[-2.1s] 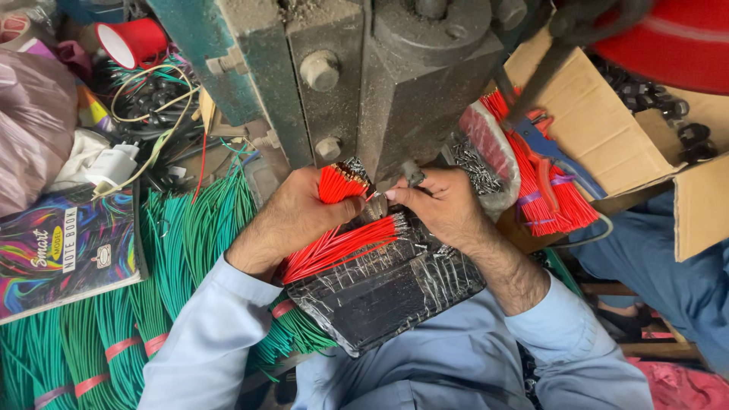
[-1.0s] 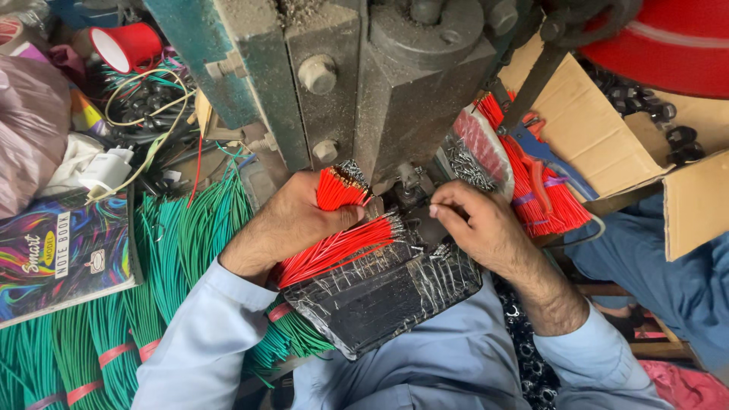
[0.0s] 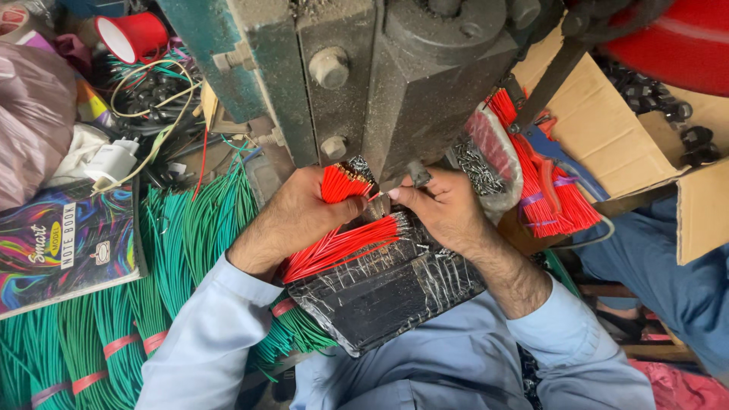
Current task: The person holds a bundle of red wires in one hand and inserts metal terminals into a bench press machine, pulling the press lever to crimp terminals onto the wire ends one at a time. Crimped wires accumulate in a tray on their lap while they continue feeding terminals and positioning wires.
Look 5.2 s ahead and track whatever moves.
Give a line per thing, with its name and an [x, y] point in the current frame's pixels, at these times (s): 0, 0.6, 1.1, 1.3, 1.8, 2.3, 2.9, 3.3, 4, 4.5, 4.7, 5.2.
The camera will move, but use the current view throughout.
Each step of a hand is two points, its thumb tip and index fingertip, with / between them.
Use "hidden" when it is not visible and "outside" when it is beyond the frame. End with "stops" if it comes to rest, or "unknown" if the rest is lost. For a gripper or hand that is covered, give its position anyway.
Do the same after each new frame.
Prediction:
right hand: [396, 193]/[399, 198] [424, 220]/[418, 214] [443, 225]/[440, 219] [445, 238]/[437, 224] [438, 224]/[435, 216] [403, 192]/[403, 191] [403, 201]/[400, 195] [432, 222]/[427, 215] [398, 193]/[403, 197] [406, 207]/[400, 199] [448, 235]/[440, 227] [454, 227]/[446, 219]

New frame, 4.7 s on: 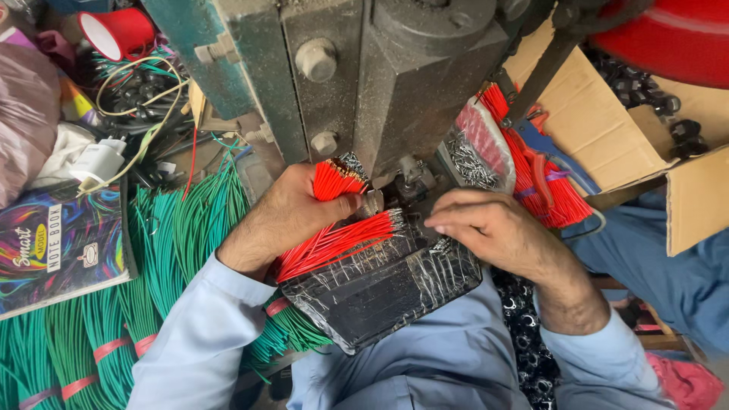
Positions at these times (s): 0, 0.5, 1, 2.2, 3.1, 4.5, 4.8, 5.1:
right hand: [440, 230]/[432, 223] [446, 222]/[438, 214] [439, 217]/[433, 208] [390, 197]/[387, 190] [418, 196]/[412, 192] [423, 197]/[417, 194] [394, 191]/[394, 190] [387, 190]/[393, 194]

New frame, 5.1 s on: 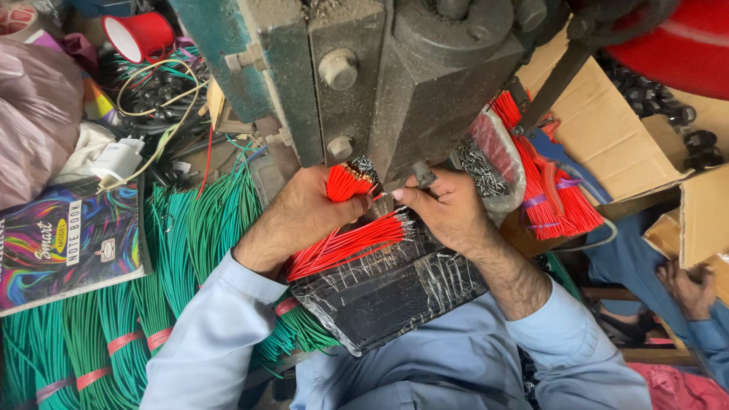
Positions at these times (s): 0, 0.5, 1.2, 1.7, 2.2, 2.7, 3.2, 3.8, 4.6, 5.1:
left hand: [361, 205]/[368, 199] [363, 208]/[366, 204] [365, 213]/[372, 205] [360, 205]/[362, 200] [370, 217]/[372, 210] [368, 216]/[373, 207] [360, 207]/[365, 201] [362, 209]/[367, 204] [368, 213]/[371, 203] [363, 208]/[365, 204]
right hand: [398, 194]/[405, 198] [402, 203]/[398, 198] [434, 202]/[425, 196] [399, 196]/[401, 197] [415, 217]/[408, 209] [442, 224]/[438, 217] [400, 194]/[403, 194] [400, 202]/[397, 198] [428, 190]/[417, 179] [406, 195]/[404, 188]

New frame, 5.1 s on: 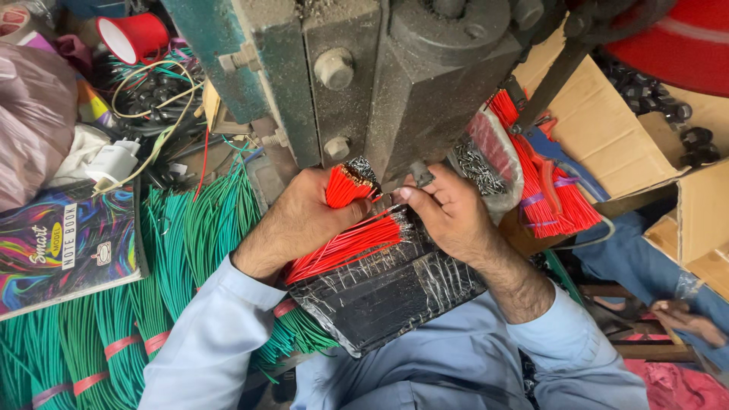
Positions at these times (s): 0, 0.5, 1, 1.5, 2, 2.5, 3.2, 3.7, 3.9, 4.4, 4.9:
bundle of red wires: [345, 187] [345, 186] [357, 198] [351, 192] [348, 189] [349, 191] [344, 186] stops
pinch of small metal terminals: hidden hidden hidden [476, 178] [472, 208] [442, 241] stops
right hand: [406, 194]/[404, 188] [399, 194]/[402, 195] [442, 196]/[432, 190] [482, 180]/[469, 167] [471, 209]/[462, 203] [459, 223]/[437, 207] [405, 194]/[402, 177] [401, 192]/[399, 190] [397, 198]/[395, 192] [437, 220]/[434, 207] [418, 194]/[412, 187]

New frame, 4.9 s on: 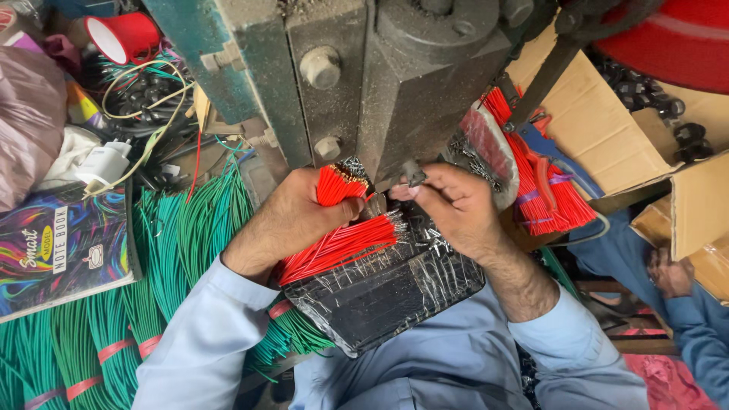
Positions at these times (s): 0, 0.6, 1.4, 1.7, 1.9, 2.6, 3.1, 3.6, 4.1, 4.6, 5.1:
right hand: [412, 194]/[407, 187] [393, 193]/[394, 194] [442, 204]/[441, 197] [416, 193]/[411, 186] [393, 193]/[397, 193] [400, 207]/[394, 200] [441, 215]/[435, 203] [401, 191]/[398, 188] [397, 192]/[399, 195] [436, 226]/[432, 213] [440, 201]/[434, 191]

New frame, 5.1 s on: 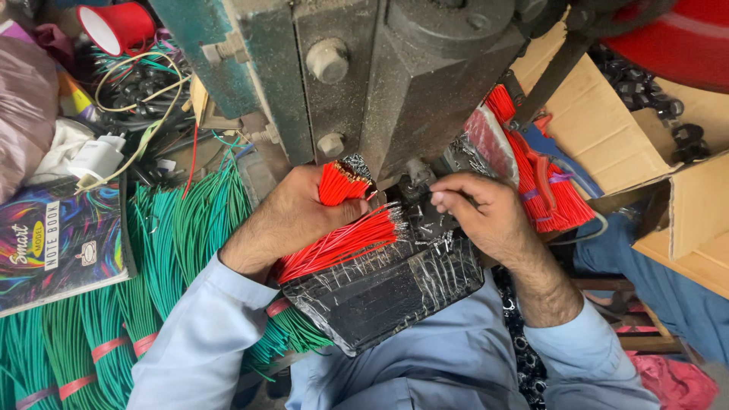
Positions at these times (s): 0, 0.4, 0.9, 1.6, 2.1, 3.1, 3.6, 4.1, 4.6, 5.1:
right hand: [440, 200]/[435, 190] [399, 188]/[397, 186] [393, 192]/[398, 193] [431, 208]/[427, 194] [401, 193]/[398, 187] [439, 219]/[427, 213] [441, 204]/[435, 199] [395, 191]/[397, 193] [394, 196]/[391, 193] [442, 228]/[439, 216]

